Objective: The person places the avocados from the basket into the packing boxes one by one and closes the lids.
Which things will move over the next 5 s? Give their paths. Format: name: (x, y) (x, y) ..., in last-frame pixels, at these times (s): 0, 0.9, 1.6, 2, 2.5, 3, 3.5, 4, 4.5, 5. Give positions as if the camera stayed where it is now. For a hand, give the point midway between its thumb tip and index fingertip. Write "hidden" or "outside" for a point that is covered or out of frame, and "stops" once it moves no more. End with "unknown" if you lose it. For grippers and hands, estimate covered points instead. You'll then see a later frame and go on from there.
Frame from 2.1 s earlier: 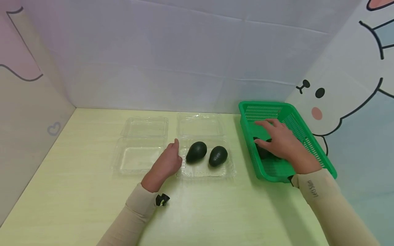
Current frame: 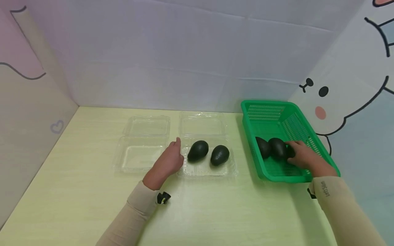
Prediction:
dark avocado: (291, 151) (292, 154) (292, 154) (296, 150) (293, 138) (282, 131) (269, 128) (266, 128) (265, 128) (255, 128)
right hand: (286, 151) (289, 154) (290, 155) (292, 150) (289, 136) (277, 129) (264, 127) (261, 127) (259, 127) (250, 126)

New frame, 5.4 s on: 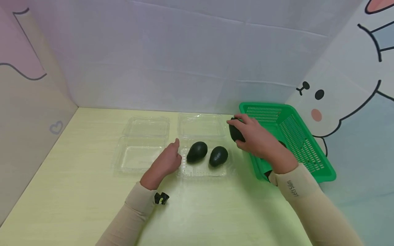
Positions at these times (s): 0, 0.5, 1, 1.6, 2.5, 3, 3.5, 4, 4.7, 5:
dark avocado: (236, 131) (212, 145) (200, 158) (198, 164) stops
right hand: (232, 132) (207, 149) (196, 161) (192, 166) (192, 166) (191, 166) (192, 166) (192, 166) (210, 142) (218, 135)

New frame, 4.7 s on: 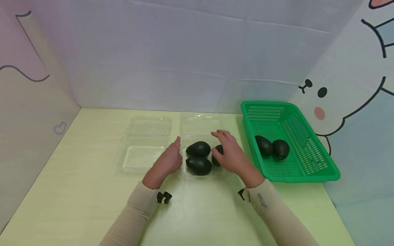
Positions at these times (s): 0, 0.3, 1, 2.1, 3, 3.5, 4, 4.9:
left hand: (177, 145) (176, 145) (183, 135) (180, 127) (177, 116) (178, 117) (179, 120) (179, 132)
right hand: (211, 141) (220, 134) (225, 132) (227, 129) (232, 121) (233, 120) (235, 122) (238, 137)

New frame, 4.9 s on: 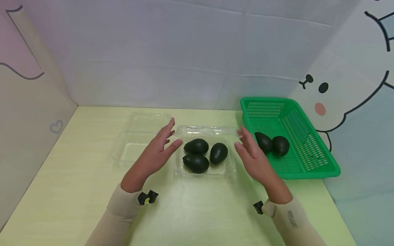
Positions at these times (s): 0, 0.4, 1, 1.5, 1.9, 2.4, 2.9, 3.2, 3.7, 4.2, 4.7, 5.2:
left hand: (177, 130) (178, 138) (179, 147) (181, 152) (182, 153) (184, 160) (185, 166) (184, 166) (183, 167) (183, 167) (184, 167) (180, 162)
right hand: (237, 135) (236, 142) (231, 150) (230, 152) (229, 153) (227, 159) (226, 166) (226, 168) (225, 170) (225, 170) (225, 170) (229, 165)

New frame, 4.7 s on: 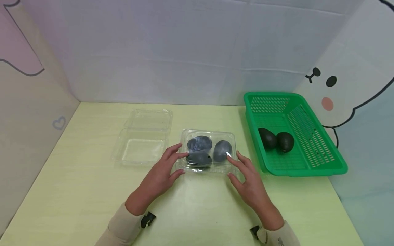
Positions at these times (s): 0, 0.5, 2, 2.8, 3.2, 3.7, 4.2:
left hand: (185, 164) (182, 159) (177, 155) stops
right hand: (227, 167) (232, 162) (235, 162) stops

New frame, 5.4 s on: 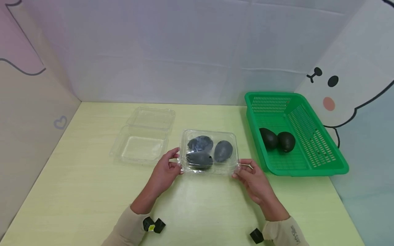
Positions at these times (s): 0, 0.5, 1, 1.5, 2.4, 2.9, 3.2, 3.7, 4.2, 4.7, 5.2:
clear plastic clamshell box: (209, 152) (209, 151) (210, 150) (210, 150) (209, 141) (208, 140) (207, 134) (207, 128) stops
left hand: (179, 157) (179, 157) (179, 156) (180, 158) (186, 153) (199, 160) (198, 154) (199, 146) (199, 144) (180, 133) (120, 124)
right hand: (236, 166) (236, 166) (237, 164) (238, 163) (235, 152) (220, 159) (220, 152) (221, 143) (221, 141) (230, 136) (262, 119)

